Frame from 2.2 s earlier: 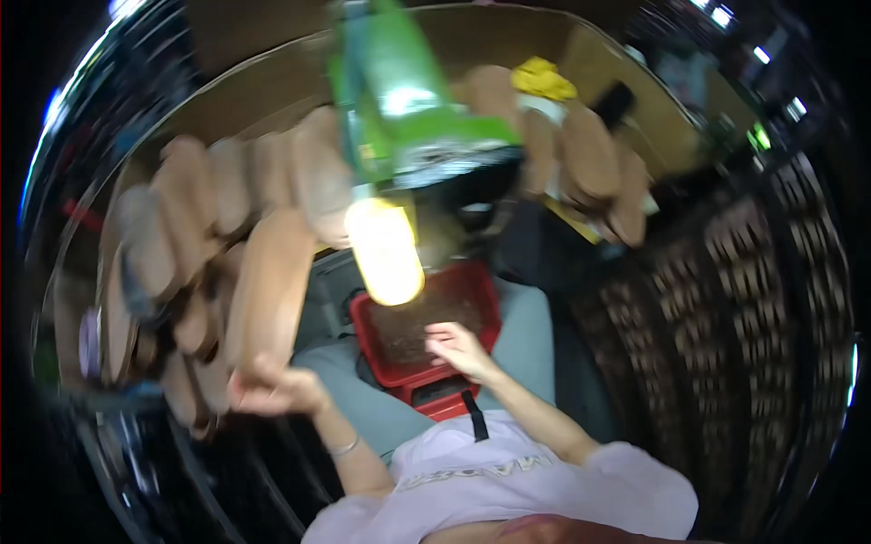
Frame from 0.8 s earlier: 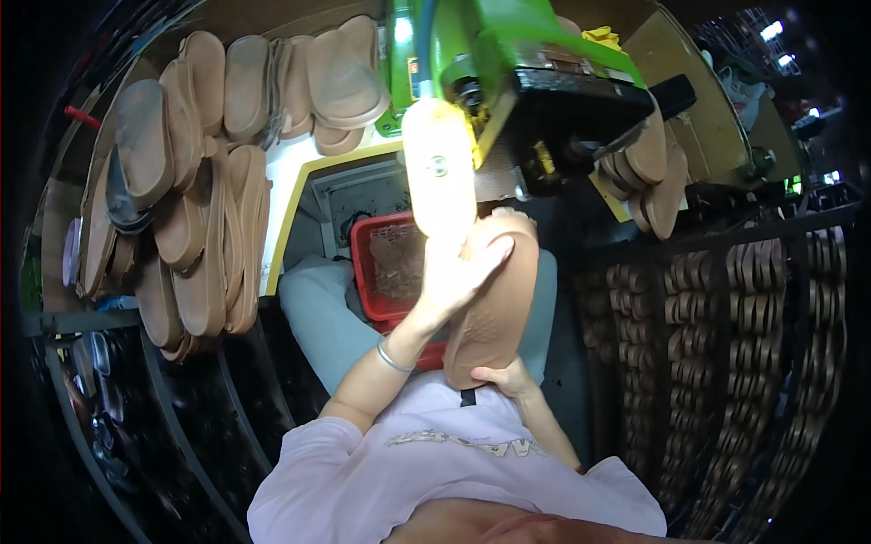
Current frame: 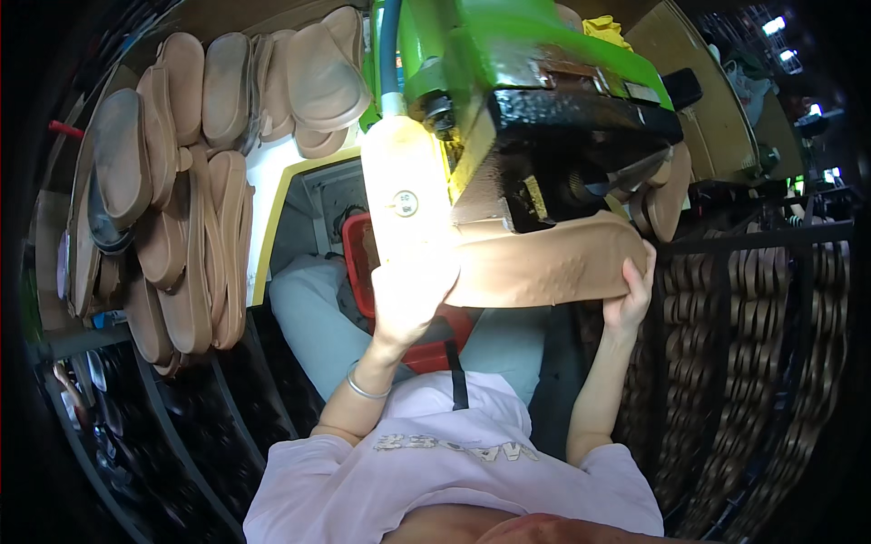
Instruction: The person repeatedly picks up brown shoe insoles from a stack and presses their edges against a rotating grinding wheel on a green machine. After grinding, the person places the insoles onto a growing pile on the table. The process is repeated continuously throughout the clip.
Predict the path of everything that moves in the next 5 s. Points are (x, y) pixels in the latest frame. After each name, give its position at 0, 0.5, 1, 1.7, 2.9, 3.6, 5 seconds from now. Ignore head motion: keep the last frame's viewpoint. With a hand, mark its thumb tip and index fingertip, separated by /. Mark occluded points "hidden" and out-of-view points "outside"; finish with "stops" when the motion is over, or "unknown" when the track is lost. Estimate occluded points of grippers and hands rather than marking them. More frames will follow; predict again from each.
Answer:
brown shoe insole: (538, 264) (442, 284) (438, 319) (533, 288) (417, 317) (616, 204) hidden
brown shoe insole: (325, 78) (325, 78) (325, 78) (325, 78) (325, 78) (325, 78) (430, 316)
left hand: (448, 270)/(445, 253) (352, 309)/(353, 286) (415, 356)/(415, 315) (459, 285)/(448, 252) (346, 364)/(339, 363) (406, 265)/(406, 250) (402, 294)/(393, 269)
right hand: (625, 262)/(634, 240) (562, 242)/(571, 215) (470, 241)/(475, 213) (609, 313)/(612, 294) (461, 253)/(467, 227) (707, 238)/(705, 226) (476, 356)/(474, 331)

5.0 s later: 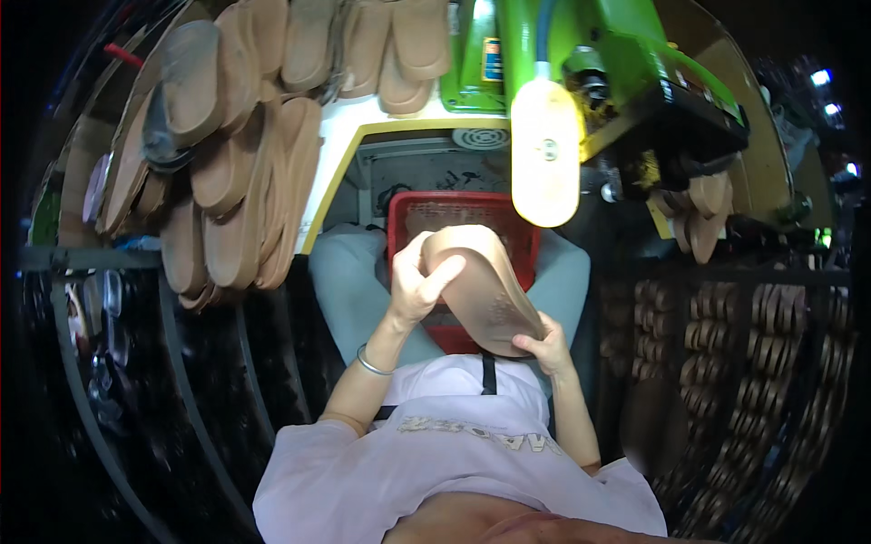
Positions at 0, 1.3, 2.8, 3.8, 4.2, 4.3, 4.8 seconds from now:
brown shoe insole: (483, 290) (581, 244) (534, 294) (556, 253) (474, 271) (466, 274) (491, 297)
left hand: (464, 262)/(457, 237) (513, 247)/(511, 227) (534, 244)/(533, 230) (474, 251)/(473, 225) (380, 268)/(379, 246) (367, 276)/(365, 256) (456, 338)/(452, 315)
right hand: (513, 340)/(514, 317) (681, 227)/(681, 209) (514, 355)/(519, 323) (651, 225)/(653, 207) (581, 227)/(577, 206) (567, 229)/(560, 210) (528, 228)/(534, 217)

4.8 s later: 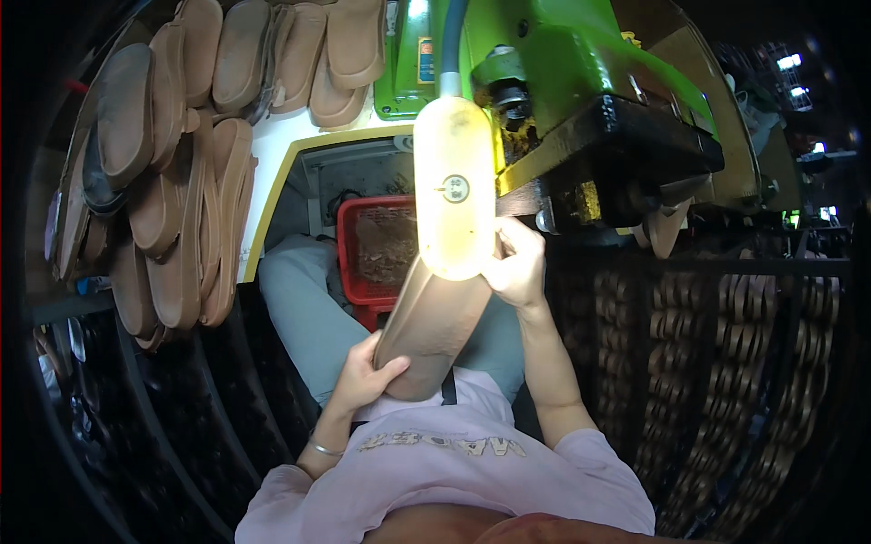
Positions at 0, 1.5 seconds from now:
left hand: (407, 358)/(402, 334) (432, 330)/(418, 316)

